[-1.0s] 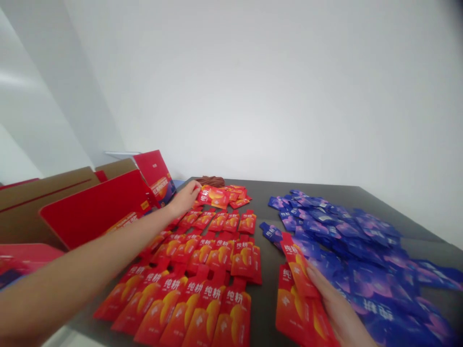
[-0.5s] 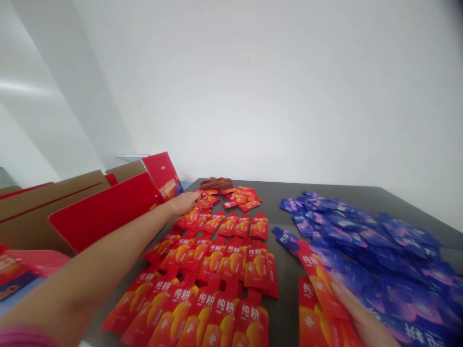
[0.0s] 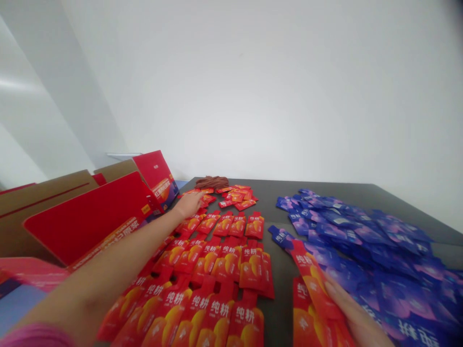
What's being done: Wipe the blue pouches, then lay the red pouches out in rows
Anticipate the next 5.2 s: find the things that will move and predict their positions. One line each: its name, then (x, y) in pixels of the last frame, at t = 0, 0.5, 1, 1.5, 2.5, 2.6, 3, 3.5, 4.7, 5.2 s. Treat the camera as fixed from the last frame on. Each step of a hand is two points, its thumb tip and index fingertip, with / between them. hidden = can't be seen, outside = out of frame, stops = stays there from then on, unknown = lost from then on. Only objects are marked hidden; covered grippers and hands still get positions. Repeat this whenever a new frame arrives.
red pouch: (191, 220) (181, 222) (181, 222) hidden hidden hidden hidden hidden hidden hidden
red pouch: (317, 282) (306, 286) (287, 269) (219, 209) (191, 220) (193, 221) (194, 222) (194, 221) hidden hidden
red pouch: (307, 319) (307, 341) (291, 337) (292, 325) (292, 327) (293, 329) (291, 327) (295, 331) hidden (210, 225)
red pouch: (336, 334) outside outside outside (325, 346) outside outside outside (326, 331) (327, 333)
left hand: (208, 202)/(208, 196) (298, 269)/(288, 274) (288, 254)/(280, 257) (225, 202)/(223, 201) (199, 225)/(201, 217) (202, 223)/(206, 214) (205, 231)/(208, 223) (203, 210)/(203, 205) unknown
right hand: (327, 282)/(314, 266) (314, 286)/(302, 266) (309, 295)/(299, 269) (306, 299)/(299, 271) (306, 300)/(299, 270) (306, 300)/(299, 271) (307, 300)/(300, 271) (308, 303)/(301, 272) (319, 287)/(310, 269) (322, 288)/(315, 266)

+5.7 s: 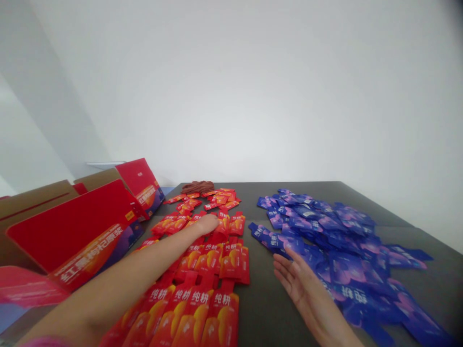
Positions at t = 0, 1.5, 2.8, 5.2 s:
left hand: (227, 218)/(225, 215) (89, 336)/(96, 320) unknown
right hand: (296, 261)/(287, 249) (262, 245)/(260, 243) (230, 200)/(230, 192) (244, 196)/(247, 193)

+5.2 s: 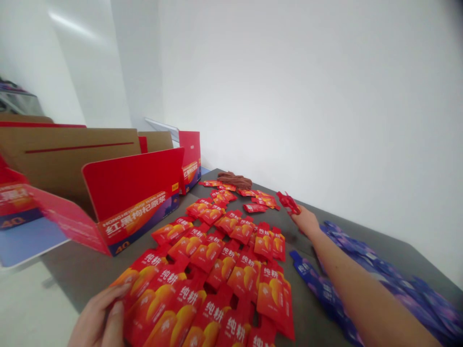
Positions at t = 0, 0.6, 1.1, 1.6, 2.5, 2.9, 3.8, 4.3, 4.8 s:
red pouch: (287, 201) (304, 277) (300, 291) (272, 254) (184, 225) (182, 233) hidden hidden hidden
red pouch: (289, 203) (312, 307) (307, 333) outside (307, 339) (306, 341) (229, 226) (186, 236) hidden
red pouch: (292, 204) (331, 288) (326, 309) (323, 316) (328, 315) (326, 315) (328, 320) (325, 323) (311, 333)
left hand: (121, 305)/(126, 291) (134, 275)/(139, 255) (301, 298)/(289, 297) (269, 244)/(258, 250) (194, 223)/(188, 216) (205, 213)/(198, 211) (226, 236)/(231, 235) (196, 234)/(199, 231) (242, 260)/(240, 263)
right hand: (288, 212)/(290, 209) (313, 314)/(309, 301) (309, 343)/(303, 316) outside/(302, 323) (313, 339)/(310, 328) (310, 339)/(306, 325) (316, 330)/(301, 316) (314, 327)/(300, 317) (314, 342)/(288, 330)

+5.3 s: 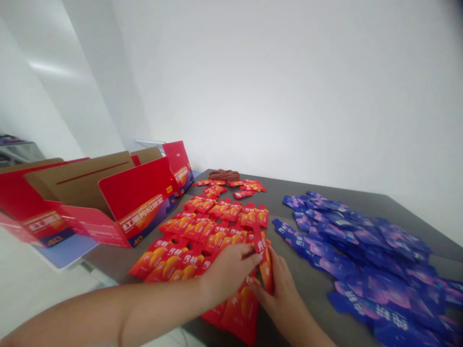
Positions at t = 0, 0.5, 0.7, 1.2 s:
red pouch: (264, 260) (203, 228) (200, 230) (196, 229)
left hand: (264, 257)/(263, 268) (215, 219)/(210, 225) (212, 221)/(208, 219) (191, 234)/(197, 227)
right hand: (254, 282)/(266, 247) (259, 273)/(264, 249) (260, 272)/(264, 248) (264, 266)/(267, 250)

